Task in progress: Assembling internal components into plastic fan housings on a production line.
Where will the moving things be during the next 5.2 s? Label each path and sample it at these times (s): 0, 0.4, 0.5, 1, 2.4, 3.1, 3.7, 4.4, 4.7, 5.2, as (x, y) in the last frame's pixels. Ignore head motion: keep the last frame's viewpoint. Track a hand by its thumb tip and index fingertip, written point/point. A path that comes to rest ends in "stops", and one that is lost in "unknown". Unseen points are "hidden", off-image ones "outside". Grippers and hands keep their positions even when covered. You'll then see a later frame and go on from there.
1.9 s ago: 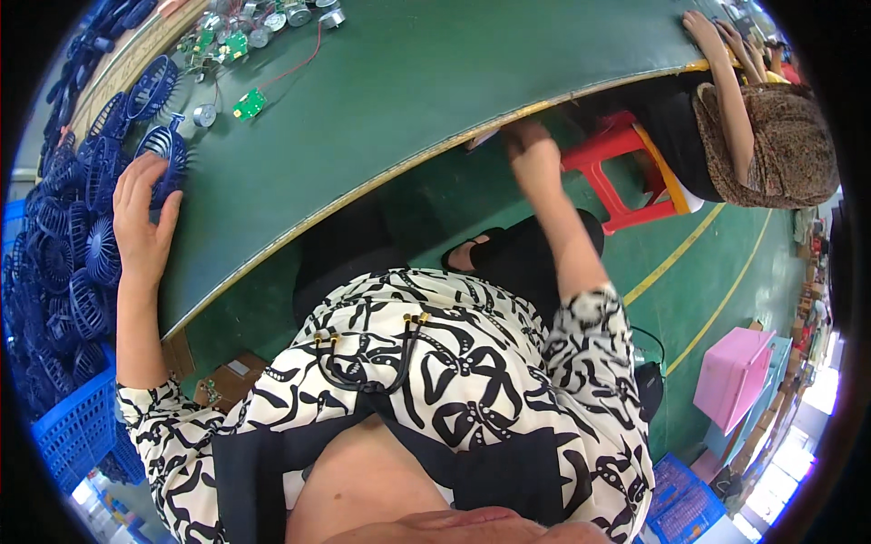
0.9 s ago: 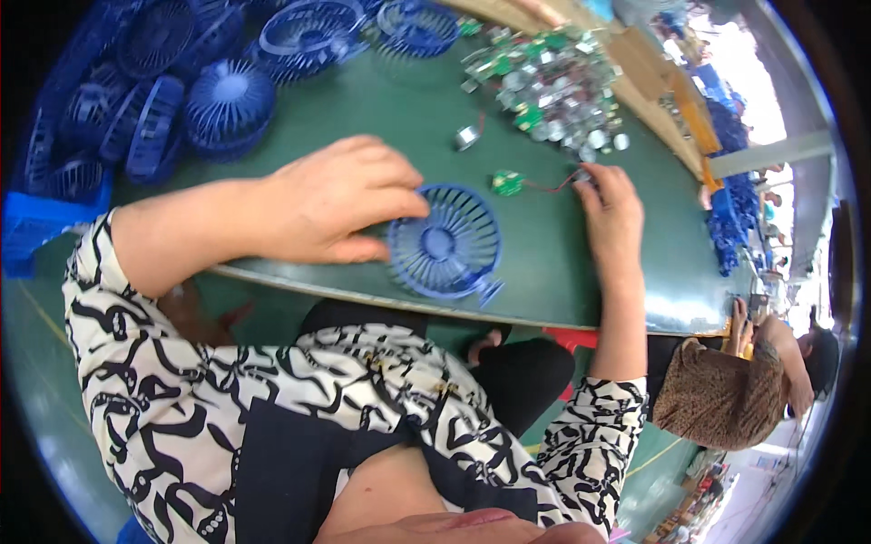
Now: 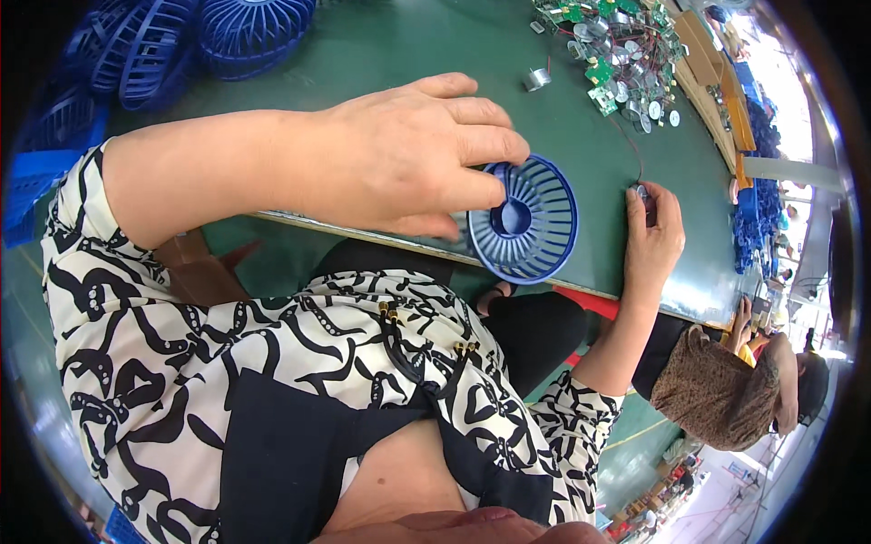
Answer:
blue fan housing: (523, 219) (521, 220) (525, 218) (511, 222) (639, 213) (688, 239) (688, 239) hidden hidden hidden
blue fan housing: hidden hidden hidden hidden outside (522, 173) (524, 188) (518, 191) (525, 192) (501, 169)
motor with wired circuit board: (640, 194) (643, 195) (643, 192) (521, 222) (622, 190) (676, 207) (676, 207) hidden hidden hidden
motor with wired circuit board: (536, 79) (536, 79) (536, 79) (536, 79) (536, 79) (552, 90) (587, 192) (616, 216) (612, 185) (558, 171)
left hand: (425, 212)/(485, 195) (444, 206)/(490, 183) (445, 203)/(480, 187) (448, 215)/(468, 199) (391, 16)/outside (439, 204)/(487, 147) (420, 190)/(468, 173) (426, 197)/(461, 181) (431, 198)/(465, 180) (441, 188)/(465, 169)
right hand: (629, 191)/(641, 188) (635, 192)/(643, 189) (633, 194)/(636, 189) (526, 250)/(533, 206) (606, 243)/(627, 213) (536, 108)/(550, 82) (595, 242)/(585, 193) (623, 208)/(629, 226) (600, 183)/(613, 181) (559, 199)/(563, 166)

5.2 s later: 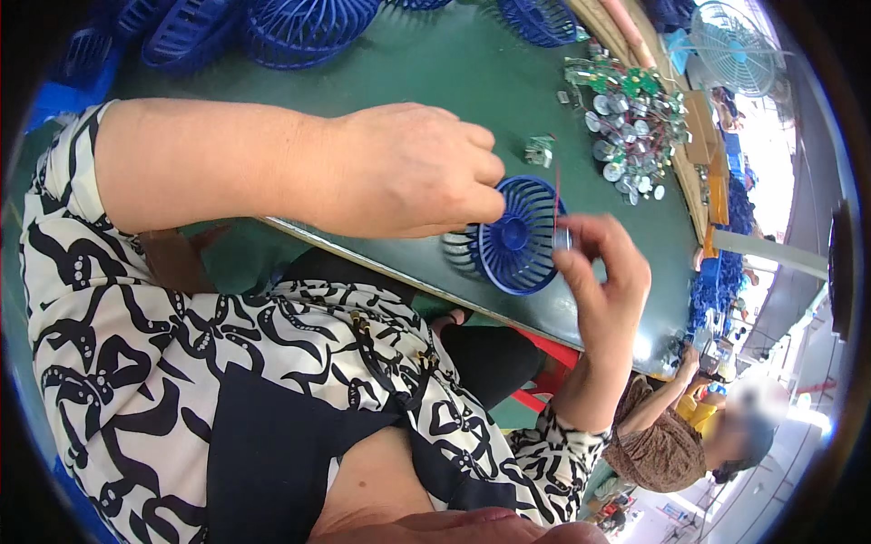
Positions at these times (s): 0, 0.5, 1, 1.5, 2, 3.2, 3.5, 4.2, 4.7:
blue fan housing: (521, 234) (524, 235) (521, 233) (541, 239) (635, 283) (682, 321) hidden hidden hidden
blue fan housing: outside outside outside outside (457, 11) (508, 271) (513, 269) (500, 277) (508, 268)
motor with wired circuit board: (561, 238) (523, 231) (519, 230) (524, 225) (632, 261) hidden hidden hidden hidden
motor with wired circuit board: hidden hidden hidden hidden hidden (608, 243) (659, 223) (563, 260) (557, 266)
left hand: (444, 226)/(471, 214) (446, 215)/(474, 208) (445, 214)/(468, 207) (451, 218)/(477, 205) (423, 81)/(468, 70) (424, 235)/(462, 232) (430, 235)/(467, 231) (418, 242)/(455, 236) (430, 234)/(461, 228)
right hand: (549, 256)/(558, 227) (517, 247)/(528, 217) (506, 244)/(523, 217) (486, 280)/(511, 228) (607, 304)/(632, 283) (628, 224)/(619, 230) (695, 225)/(683, 222) (542, 261)/(564, 228) (549, 268)/(564, 250)

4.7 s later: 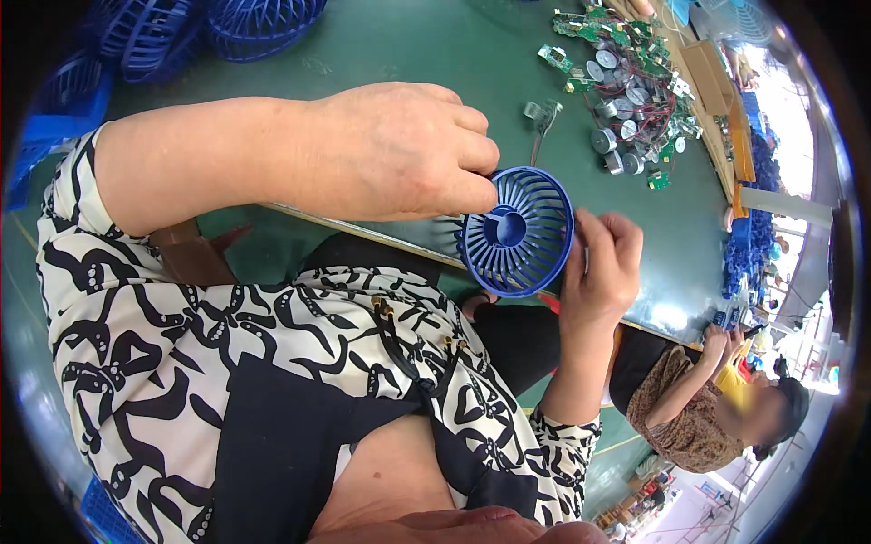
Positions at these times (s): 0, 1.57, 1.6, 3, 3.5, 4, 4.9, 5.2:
blue fan housing: (516, 231) (519, 218) (522, 219) (699, 275) (699, 275) (699, 275) hidden hidden
blue fan housing: (265, 16) (265, 16) (265, 16) (388, 22) (456, 167) (415, 137) (499, 194) (502, 188)
motor with wired circuit board: (576, 228) (509, 212) (512, 212) (686, 258) (686, 258) (686, 258) hidden hidden
motor with wired circuit board: hidden hidden hidden (597, 107) (528, 145) (563, 154) (606, 182) (507, 191)
left hand: (434, 204)/(466, 194) (441, 204)/(474, 182) (447, 204)/(483, 177) (394, 62)/outside (439, 202)/(499, 149) (391, 83)/(451, 69) (461, 128)/(479, 128) (463, 127)/(479, 126)
right hand: (570, 234)/(584, 212) (492, 280)/(506, 225) (496, 277)/(509, 225) (595, 121)/(600, 106) (527, 162)/(533, 148) (561, 174)/(573, 145) (575, 194)/(600, 174) (499, 210)/(516, 177)

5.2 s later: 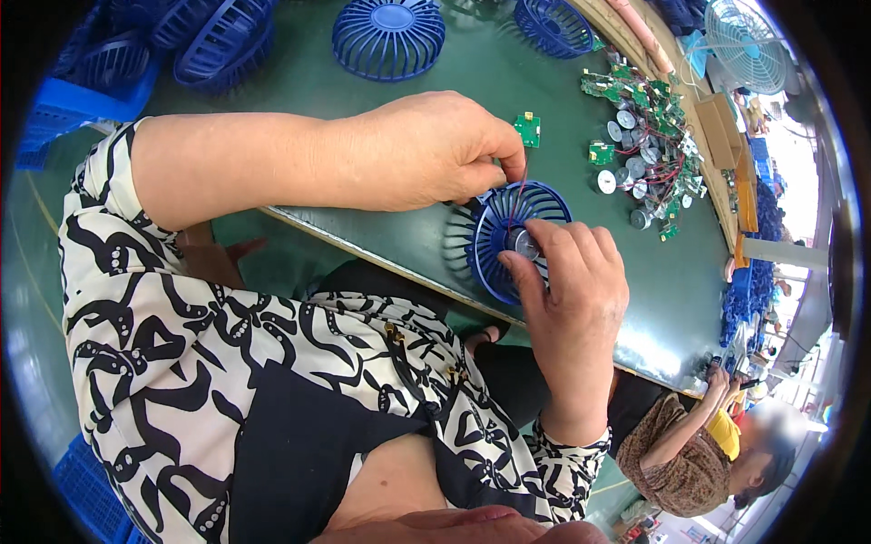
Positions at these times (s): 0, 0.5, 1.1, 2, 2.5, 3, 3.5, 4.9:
blue fan housing: (523, 242) (521, 243) (586, 259) (696, 298) stops
blue fan housing: (388, 37) (388, 37) (434, 9) (495, 134) (504, 183) (510, 199) (518, 222) (490, 269)
motor with wired circuit board: (524, 242) (521, 240) (591, 267) (706, 307) hidden hidden hidden hidden
motor with wired circuit board: hidden hidden hidden hidden (658, 95) (672, 103) (707, 172) (584, 280)
left hand: (491, 179)/(504, 179) (492, 182)/(507, 175) (457, 93)/(499, 58) (456, 164)/(514, 115) (458, 185)/(517, 146) (466, 162)/(536, 160) (481, 177)/(547, 176) (444, 203)/(480, 204)
right hand: (514, 258)/(533, 230) (501, 260)/(527, 226) (542, 302)/(583, 265) (664, 183)/(668, 153) (653, 118)/(650, 95) (679, 113)/(678, 111) (716, 188)/(713, 191) (627, 276)/(634, 264)

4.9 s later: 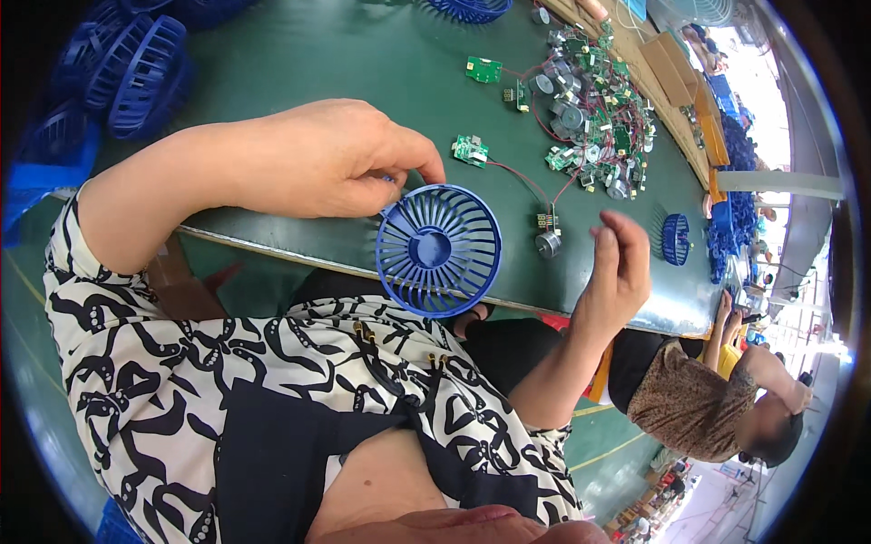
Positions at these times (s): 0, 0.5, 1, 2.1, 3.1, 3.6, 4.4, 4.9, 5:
blue fan housing: (438, 250) (438, 250) (431, 253) (452, 240) (460, 237) (636, 251) (657, 278) stops
blue fan housing: (468, 7) (468, 7) (468, 7) (468, 7) (468, 7) outside (452, 161) (446, 188) (457, 212)
motor with wired circuit board: (547, 243) (556, 243) (525, 242) (464, 249) (452, 229) (641, 242) hidden hidden hidden
motor with wired circuit board: hidden hidden hidden hidden hidden hidden (582, 143) (648, 201) (645, 204)
left hand: (375, 194)/(414, 187) (375, 192)/(414, 184) (372, 196)/(410, 188) (402, 185)/(437, 174) (413, 171)/(441, 148) (415, 10)/outside (398, 223)/(428, 191) (377, 208)/(395, 184) (387, 232)/(397, 216)
right hand: (593, 230)/(598, 216) (546, 251)/(563, 239) (519, 251)/(536, 233) (459, 270)/(466, 229) (422, 306)/(442, 236) (599, 273)/(627, 252) (593, 150)/(591, 151) (644, 193)/(631, 197) (640, 196)/(625, 197)

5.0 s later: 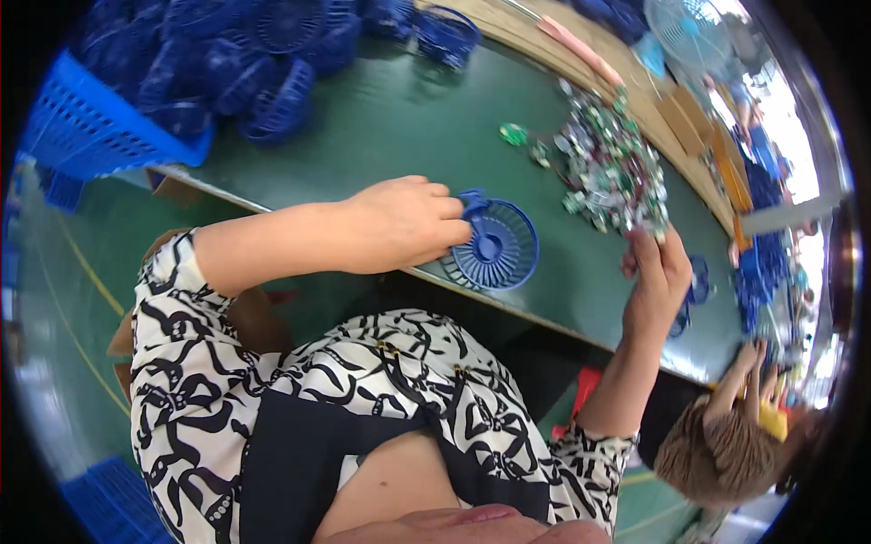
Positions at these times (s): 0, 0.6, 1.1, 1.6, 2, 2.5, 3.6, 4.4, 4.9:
blue fan housing: (493, 243) (507, 270) (511, 290) (527, 298) (541, 303) (536, 307) (627, 291) hidden hidden
motor with wired circuit board: (642, 237) (561, 281) (546, 276) (570, 272) (558, 292) (538, 307) (618, 284) hidden hidden
left hand: (440, 255)/(448, 243) (436, 277)/(472, 251) (450, 277)/(469, 269) (470, 283)/(487, 275) (486, 290)/(504, 280) (487, 292)/(504, 283) (439, 260)/(462, 245) (120, 159)/(95, 143) (59, 174)/(65, 171)
right hand: (637, 230)/(627, 234) (565, 272)/(576, 262) (539, 292)/(549, 278) (559, 284)/(576, 268) (549, 303)/(561, 280) (532, 323)/(540, 296) (591, 321)/(616, 283) (546, 147)/(527, 104) (207, 179)/(197, 134)

